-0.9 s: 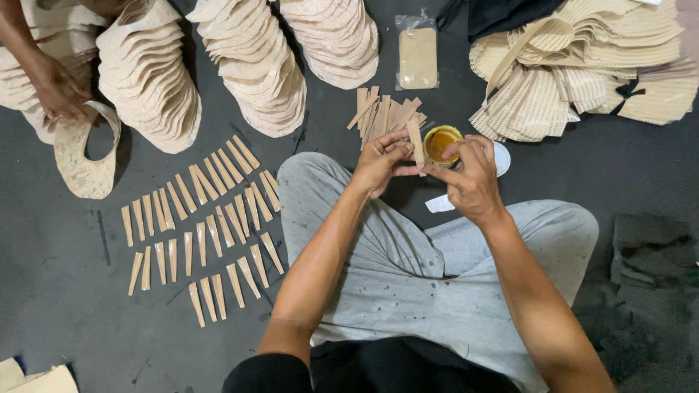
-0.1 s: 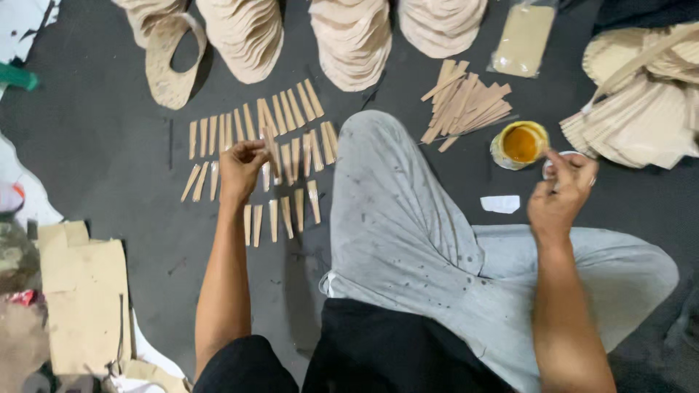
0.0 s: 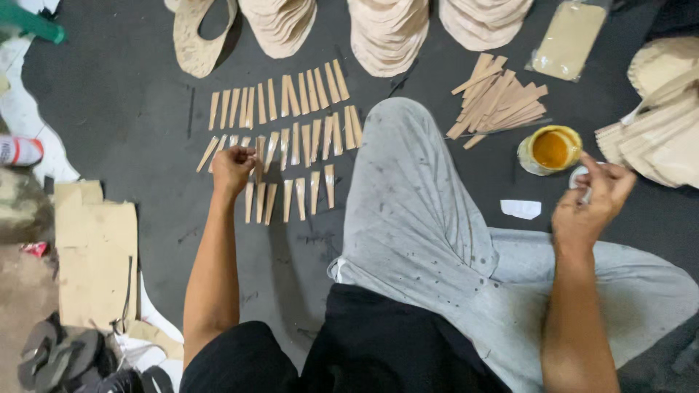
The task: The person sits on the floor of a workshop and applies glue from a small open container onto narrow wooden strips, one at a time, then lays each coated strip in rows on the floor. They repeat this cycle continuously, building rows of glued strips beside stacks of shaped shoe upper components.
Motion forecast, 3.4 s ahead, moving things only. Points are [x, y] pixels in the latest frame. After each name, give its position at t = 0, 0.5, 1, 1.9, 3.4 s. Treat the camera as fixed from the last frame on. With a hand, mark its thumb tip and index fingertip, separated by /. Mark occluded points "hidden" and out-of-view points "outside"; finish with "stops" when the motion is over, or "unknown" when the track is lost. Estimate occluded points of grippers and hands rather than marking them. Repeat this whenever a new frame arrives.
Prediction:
narrow wooden strip: [260, 158] [238, 205] stops
left hand: [253, 154]/[252, 149] [233, 199]/[232, 195] [242, 156]/[242, 141] [482, 74]/[478, 66] [515, 126]/[520, 107]
right hand: [585, 194]/[579, 159] [586, 194]/[580, 163] [581, 186]/[581, 157] [567, 184]/[571, 150] [569, 187]/[564, 162]

